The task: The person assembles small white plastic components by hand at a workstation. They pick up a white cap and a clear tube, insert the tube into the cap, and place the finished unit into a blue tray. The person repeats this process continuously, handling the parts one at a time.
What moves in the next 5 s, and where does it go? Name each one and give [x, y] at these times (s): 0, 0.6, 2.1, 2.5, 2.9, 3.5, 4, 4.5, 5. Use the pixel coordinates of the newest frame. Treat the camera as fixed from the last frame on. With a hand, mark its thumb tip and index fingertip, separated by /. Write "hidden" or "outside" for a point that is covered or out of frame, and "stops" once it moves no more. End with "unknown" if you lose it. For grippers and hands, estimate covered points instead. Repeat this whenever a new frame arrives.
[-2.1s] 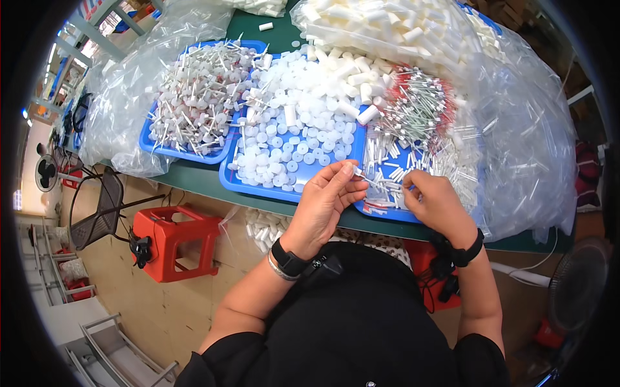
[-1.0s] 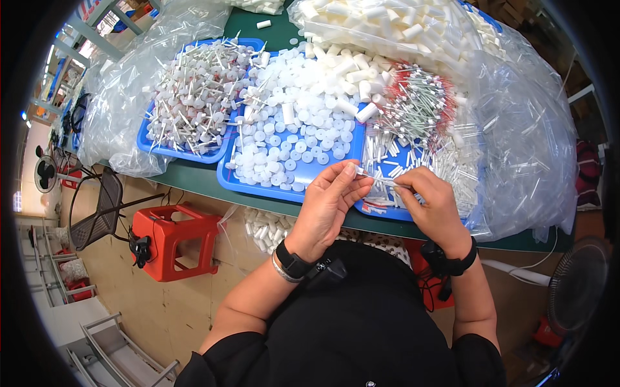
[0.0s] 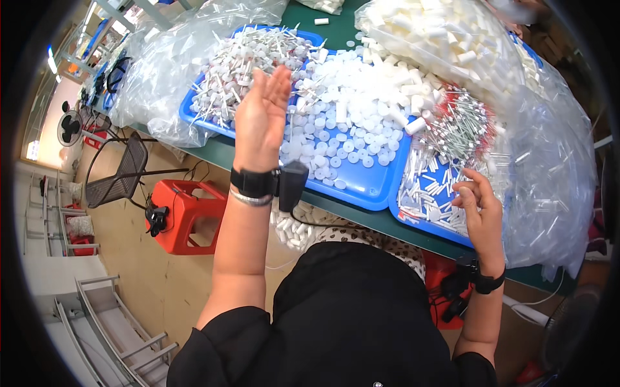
round white plastic cap: hidden hidden [411, 197] [411, 198] [415, 201] [419, 208] [413, 196] [406, 190] [402, 184]
metal pin with white tip: hidden hidden [451, 199] [452, 197] [426, 205] [423, 211] [417, 202] [414, 197] [413, 194]
small white tube: hidden hidden hidden hidden hidden hidden hidden [446, 199] [435, 209]
left hand: [261, 71]/[275, 68] [352, 166]/[356, 147] [402, 185]/[418, 196] [403, 187]/[418, 196] [410, 194]/[421, 197] [414, 202]/[425, 204] [406, 191]/[417, 196] [400, 184]/[409, 186] [395, 179]/[403, 180]
right hand: [461, 190]/[462, 173] [453, 191]/[457, 188] [446, 202]/[445, 195] [446, 198]/[445, 193] [433, 210]/[434, 205] [428, 216]/[424, 223] [440, 200]/[435, 198] [443, 203]/[446, 201] [436, 214]/[439, 208]

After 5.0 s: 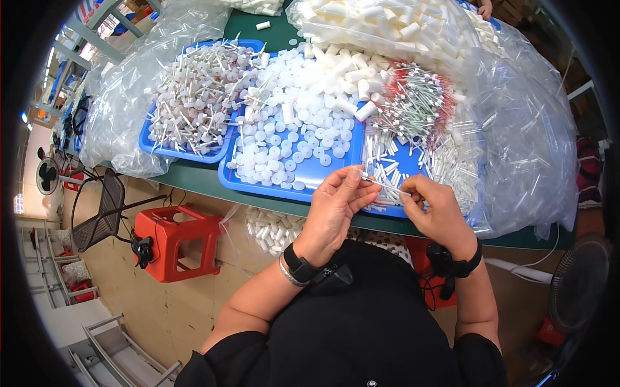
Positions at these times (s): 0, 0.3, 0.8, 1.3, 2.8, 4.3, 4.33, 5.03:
round white plastic cap: [362, 173] [382, 184] hidden hidden hidden hidden hidden hidden
metal pin with white tip: [376, 181] [387, 189] hidden hidden hidden hidden hidden hidden
metal pin with white tip: hidden hidden hidden hidden [402, 183] [398, 187] [398, 187] [389, 189]
left hand: [353, 170]/[364, 169] [373, 182]/[382, 179] [203, 82]/[232, 76] [337, 179]/[338, 162] [365, 177]/[378, 174] [367, 178]/[374, 172] [367, 178]/[373, 172] [377, 185]/[389, 182]
right hand: [404, 198]/[406, 191] [397, 192]/[391, 199] [427, 176]/[412, 170] [434, 169]/[432, 163] [408, 188]/[407, 178] [413, 194]/[411, 188] [414, 195]/[411, 188] [391, 190]/[386, 196]

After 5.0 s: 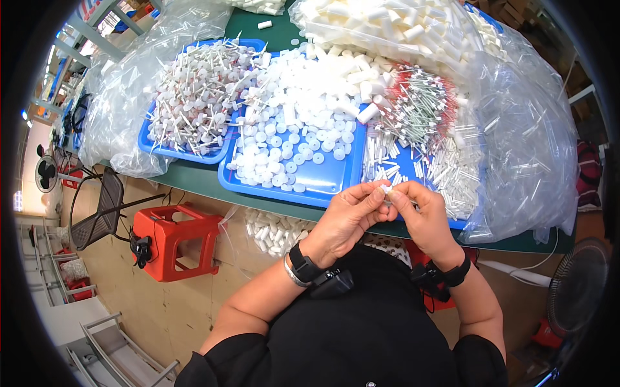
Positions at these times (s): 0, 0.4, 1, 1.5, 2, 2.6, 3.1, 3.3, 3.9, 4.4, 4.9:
round white plastic cap: [384, 190] [360, 172] [356, 168] [378, 180] [315, 125] hidden hidden hidden hidden hidden hidden
metal pin with white tip: [390, 193] [371, 177] [368, 172] [386, 184] hidden hidden hidden hidden hidden hidden hidden
left hand: [378, 188]/[390, 185] [349, 166]/[361, 165] [348, 165]/[358, 160] [368, 179]/[376, 169] [304, 134]/[317, 129] [267, 107]/[272, 83] [263, 100]/[263, 92] [258, 96]/[257, 89] [220, 30]/[219, 31] [223, 28]/[225, 26] [261, 52]/[254, 50]
right hand: [392, 194]/[387, 200] [410, 179]/[404, 175] [405, 191]/[406, 188] [400, 190]/[397, 188] [408, 182]/[403, 162] [430, 192]/[428, 180] [438, 200]/[437, 194] [440, 201]/[439, 195] [443, 203]/[441, 199] stops

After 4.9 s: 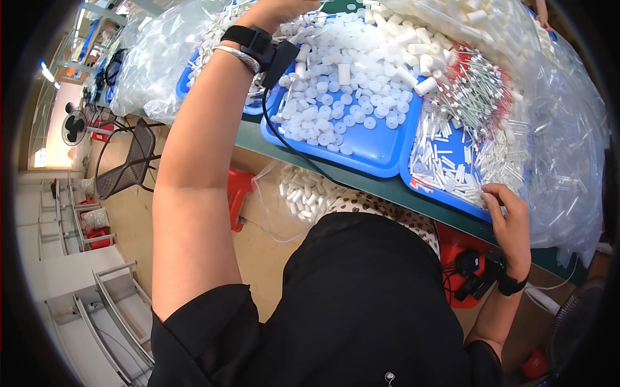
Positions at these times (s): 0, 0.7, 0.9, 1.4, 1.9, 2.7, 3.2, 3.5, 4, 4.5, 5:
left hand: [317, 11]/[309, 9] [304, 32]/[302, 24] [286, 7]/outside [297, 29]/[303, 18] [306, 19]/[309, 8] [307, 16]/[306, 10] [298, 58]/[314, 56] [302, 58]/[304, 59] [258, 13]/[249, 6] [293, 82]/[298, 71] [271, 64]/[271, 58]

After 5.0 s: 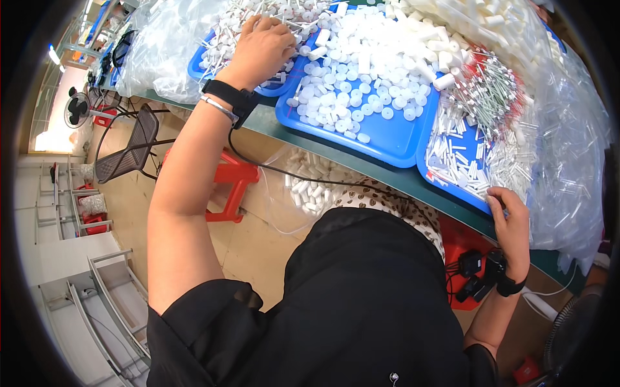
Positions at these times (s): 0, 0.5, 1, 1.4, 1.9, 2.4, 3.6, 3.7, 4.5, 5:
left hand: [288, 50]/[289, 44] [300, 68]/[322, 57] [265, 17]/[263, 5] [290, 80]/[288, 73] [291, 96]/[290, 91] [224, 38]/[217, 26] [289, 95]/[280, 86] [287, 101]/[276, 92] [287, 117]/[276, 106] [282, 114]/[275, 102]
right hand: [493, 198]/[494, 193] [492, 196]/[493, 191] [493, 198]/[493, 193] [492, 198]/[493, 192] [492, 198]/[493, 192] [492, 198]/[492, 191] [446, 195]/[448, 182] [438, 193]/[439, 177] [408, 180]/[406, 166] [403, 179]/[403, 163]

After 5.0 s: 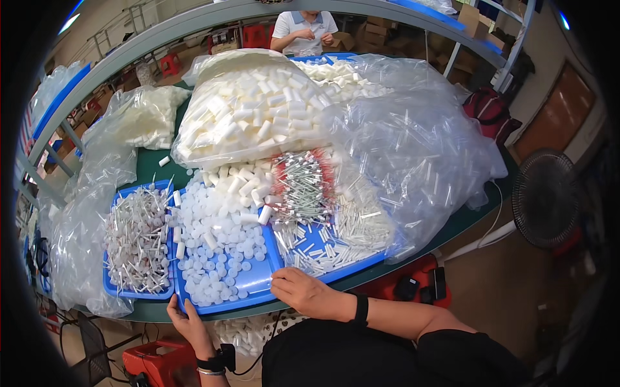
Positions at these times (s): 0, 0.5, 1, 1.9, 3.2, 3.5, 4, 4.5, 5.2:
left hand: [185, 301]/[175, 293] [179, 299]/[171, 291] [179, 298]/[171, 291] [188, 294]/[179, 287] [220, 277]/[191, 268] [223, 267]/[193, 260] [229, 253]/[204, 248] [258, 245]/[240, 231] [220, 191]/[215, 189]

